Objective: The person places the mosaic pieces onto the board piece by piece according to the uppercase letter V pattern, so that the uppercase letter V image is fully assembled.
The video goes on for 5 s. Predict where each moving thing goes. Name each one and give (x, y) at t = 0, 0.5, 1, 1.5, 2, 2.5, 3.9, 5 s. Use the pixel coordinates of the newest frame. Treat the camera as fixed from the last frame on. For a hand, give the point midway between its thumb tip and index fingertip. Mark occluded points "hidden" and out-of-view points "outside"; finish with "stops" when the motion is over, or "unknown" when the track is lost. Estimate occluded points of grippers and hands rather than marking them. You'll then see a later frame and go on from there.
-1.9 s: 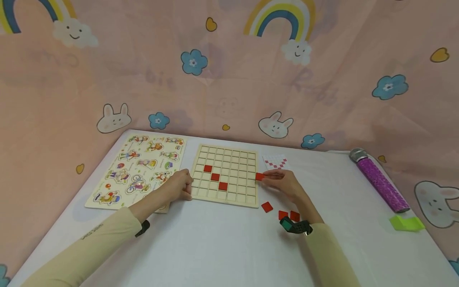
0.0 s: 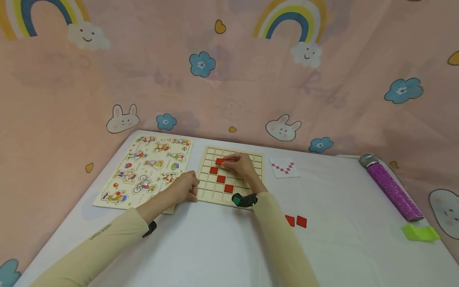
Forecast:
red square mosaic tile: (219, 161) (213, 163) (210, 162) stops
red square mosaic tile: (302, 222) (302, 222) (302, 222) (302, 222) (302, 222) (302, 222) (302, 222) (301, 209)
right hand: (229, 161) (223, 162) (220, 161) (220, 161) (219, 160) (229, 158) (304, 201) (309, 206)

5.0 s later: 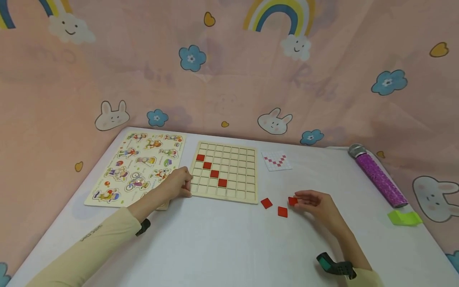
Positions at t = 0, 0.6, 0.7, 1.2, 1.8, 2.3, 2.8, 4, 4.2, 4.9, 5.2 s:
red square mosaic tile: (293, 201) (279, 187) (276, 186) (263, 180) (249, 176) (242, 175) (238, 176) (233, 176) stops
right hand: (301, 197) (287, 185) (285, 183) (271, 177) (257, 173) (249, 173) (246, 174) (244, 174) (244, 174) (274, 181) (286, 197)

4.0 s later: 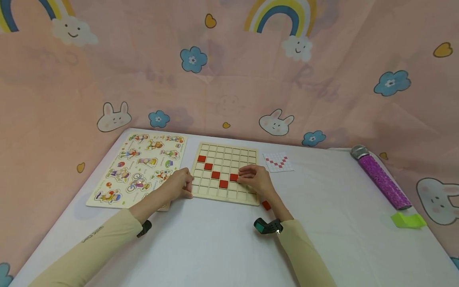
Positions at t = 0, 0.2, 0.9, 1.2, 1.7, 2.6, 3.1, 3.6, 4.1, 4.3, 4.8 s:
red square mosaic tile: (284, 214) (284, 214) (284, 214) (284, 214) (284, 213) (279, 188) (262, 176) (251, 173) (247, 171) stops
right hand: (245, 175) (245, 175) (275, 182) (287, 198) (289, 211) (288, 185) (271, 174) (260, 171) (256, 169) stops

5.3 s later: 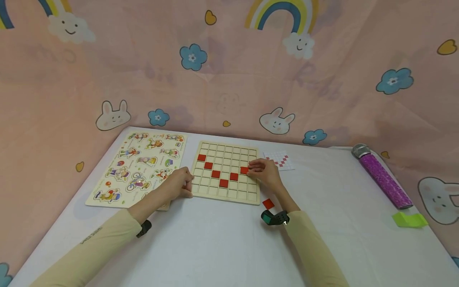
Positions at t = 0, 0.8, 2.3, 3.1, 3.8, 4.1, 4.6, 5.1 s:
red square mosaic tile: (268, 204) (268, 204) (268, 204) (269, 203) (273, 197) (274, 191) (275, 177) (271, 169)
right hand: (254, 168) (254, 168) (278, 202) (277, 204) (283, 196) (284, 189) (285, 175) (282, 166)

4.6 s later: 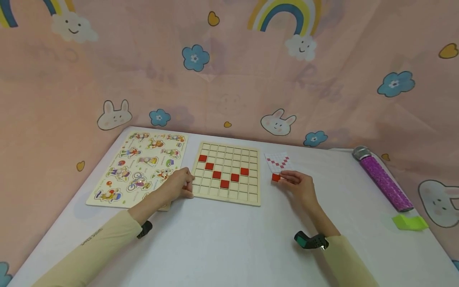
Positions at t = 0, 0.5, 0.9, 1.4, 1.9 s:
red square mosaic tile: (276, 178) (272, 170) (266, 167) (258, 166) (253, 166)
right hand: (286, 176) (283, 168) (276, 165) (267, 163) (263, 164)

